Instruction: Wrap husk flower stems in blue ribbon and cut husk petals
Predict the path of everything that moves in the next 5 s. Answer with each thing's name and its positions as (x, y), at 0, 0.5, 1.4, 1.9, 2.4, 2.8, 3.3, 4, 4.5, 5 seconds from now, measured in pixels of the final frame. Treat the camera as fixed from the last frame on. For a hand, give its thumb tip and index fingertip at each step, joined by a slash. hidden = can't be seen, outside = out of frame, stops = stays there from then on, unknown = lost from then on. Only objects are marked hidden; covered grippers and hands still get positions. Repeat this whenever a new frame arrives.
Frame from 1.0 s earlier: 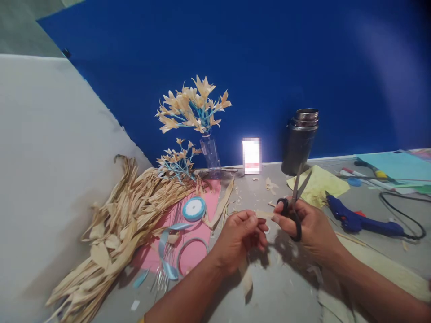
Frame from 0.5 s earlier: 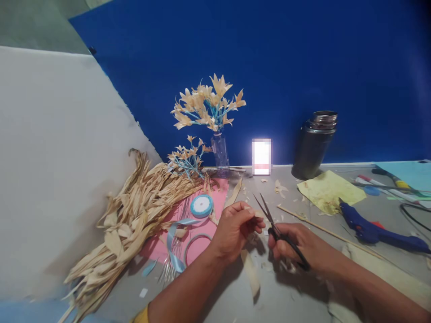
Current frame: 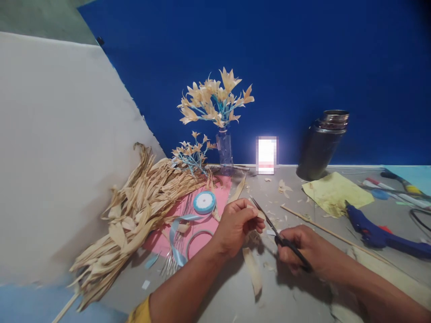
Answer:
black-handled scissors: (277, 235) (303, 212) (278, 229) (300, 217) (282, 226) (276, 236) stops
small corn husk petal piece: (261, 215) (279, 226) (265, 214) (274, 224) (266, 214) (259, 215) stops
left hand: (262, 211)/(256, 214) (284, 226)/(274, 228) (267, 211)/(260, 215) (287, 230)/(276, 226) (269, 219)/(265, 222) (259, 221)/(258, 221) (260, 219)/(257, 219) (260, 220)/(256, 220) (259, 218)/(254, 218) (260, 217)/(253, 216)
right hand: (273, 254)/(292, 265) (281, 223)/(285, 225) (267, 240)/(282, 254) (279, 228)/(283, 226) (270, 236)/(278, 248) (267, 250)/(286, 269) (266, 250)/(288, 268) (272, 258)/(291, 275) (269, 255)/(294, 275) (267, 251)/(293, 271)

